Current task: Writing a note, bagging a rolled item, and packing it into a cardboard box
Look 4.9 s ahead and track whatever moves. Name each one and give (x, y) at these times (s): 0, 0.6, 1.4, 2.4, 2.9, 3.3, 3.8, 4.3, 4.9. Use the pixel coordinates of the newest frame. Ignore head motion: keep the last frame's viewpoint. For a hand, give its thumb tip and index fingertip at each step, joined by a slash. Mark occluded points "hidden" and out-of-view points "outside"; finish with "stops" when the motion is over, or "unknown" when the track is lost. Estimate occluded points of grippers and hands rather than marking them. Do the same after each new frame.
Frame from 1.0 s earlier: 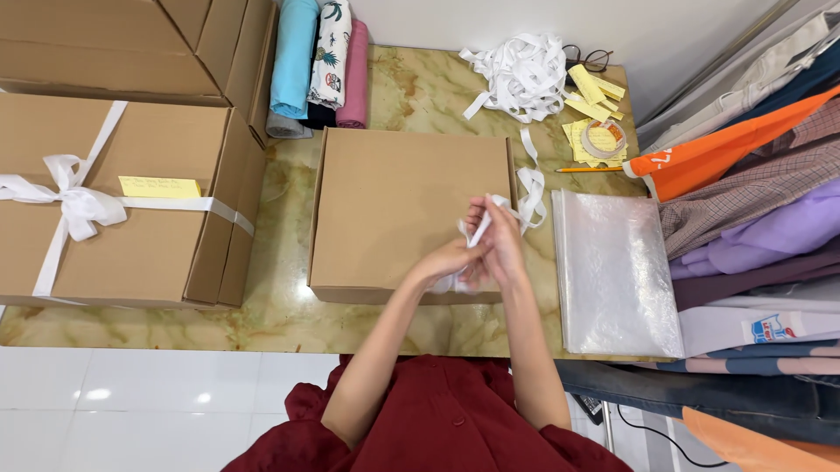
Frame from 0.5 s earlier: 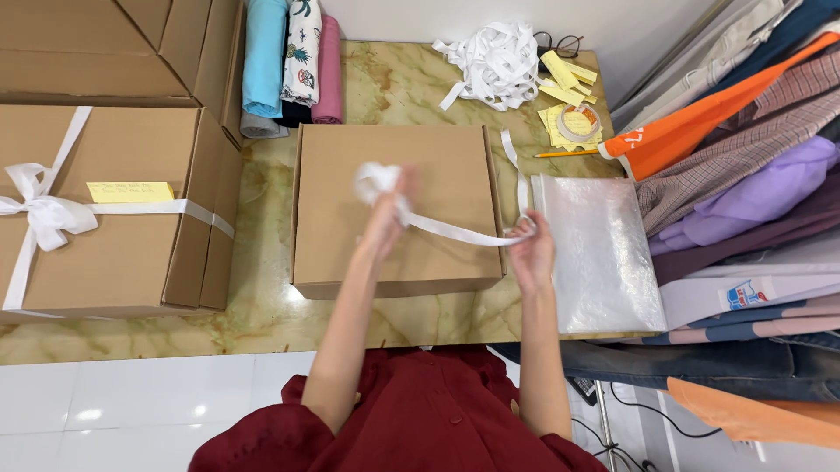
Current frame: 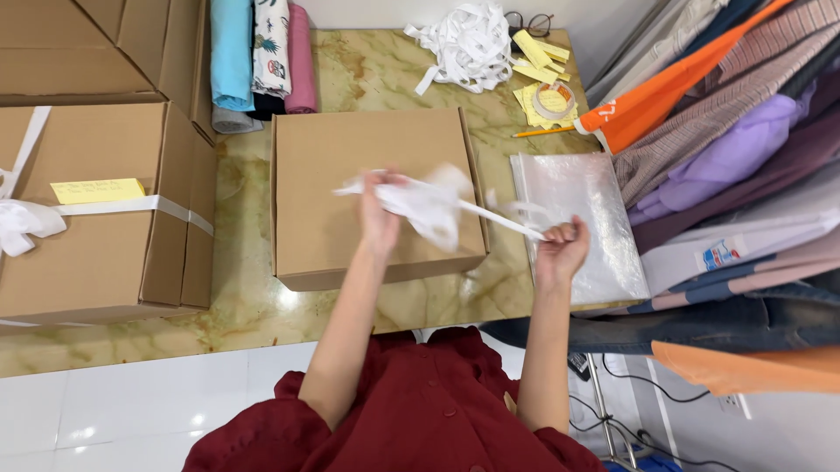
long white ribbon: (427, 207) (486, 260) (482, 359) (532, 385) (564, 426) (553, 390) (518, 367) (508, 330) (493, 366)
left hand: (371, 169)/(383, 180) (515, 258)/(517, 262) (498, 364)/(494, 346) (532, 375)/(514, 358) (583, 384)/(576, 404) (523, 360)/(511, 354) (517, 378)/(517, 365) (465, 325)/(465, 322) (518, 352)/(512, 338)
right hand: (579, 219)/(577, 221) (529, 257)/(506, 263) (550, 400)/(536, 378) (591, 405)/(582, 394) (594, 416)/(568, 403) (596, 437)/(592, 422) (524, 370)/(526, 369) (543, 333)/(555, 342) (513, 333)/(514, 345)

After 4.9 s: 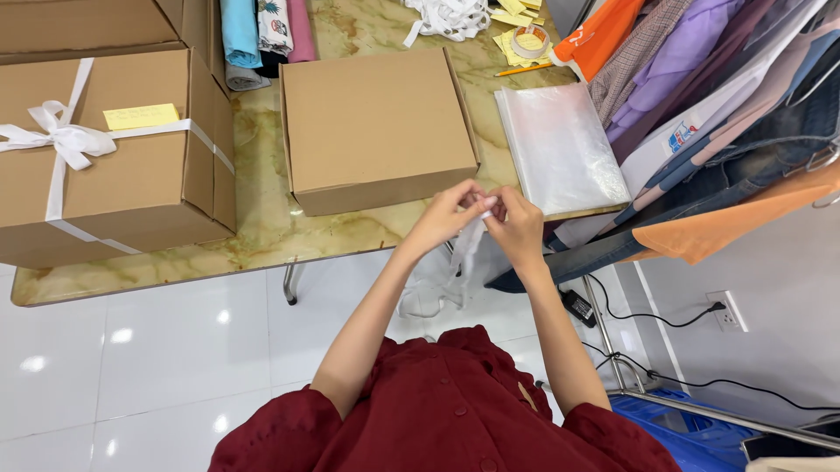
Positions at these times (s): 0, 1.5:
long white ribbon: (475, 226) (465, 208)
left hand: (492, 203)/(489, 199) (388, 208)/(387, 218)
right hand: (491, 199)/(491, 206) (549, 198)/(555, 201)

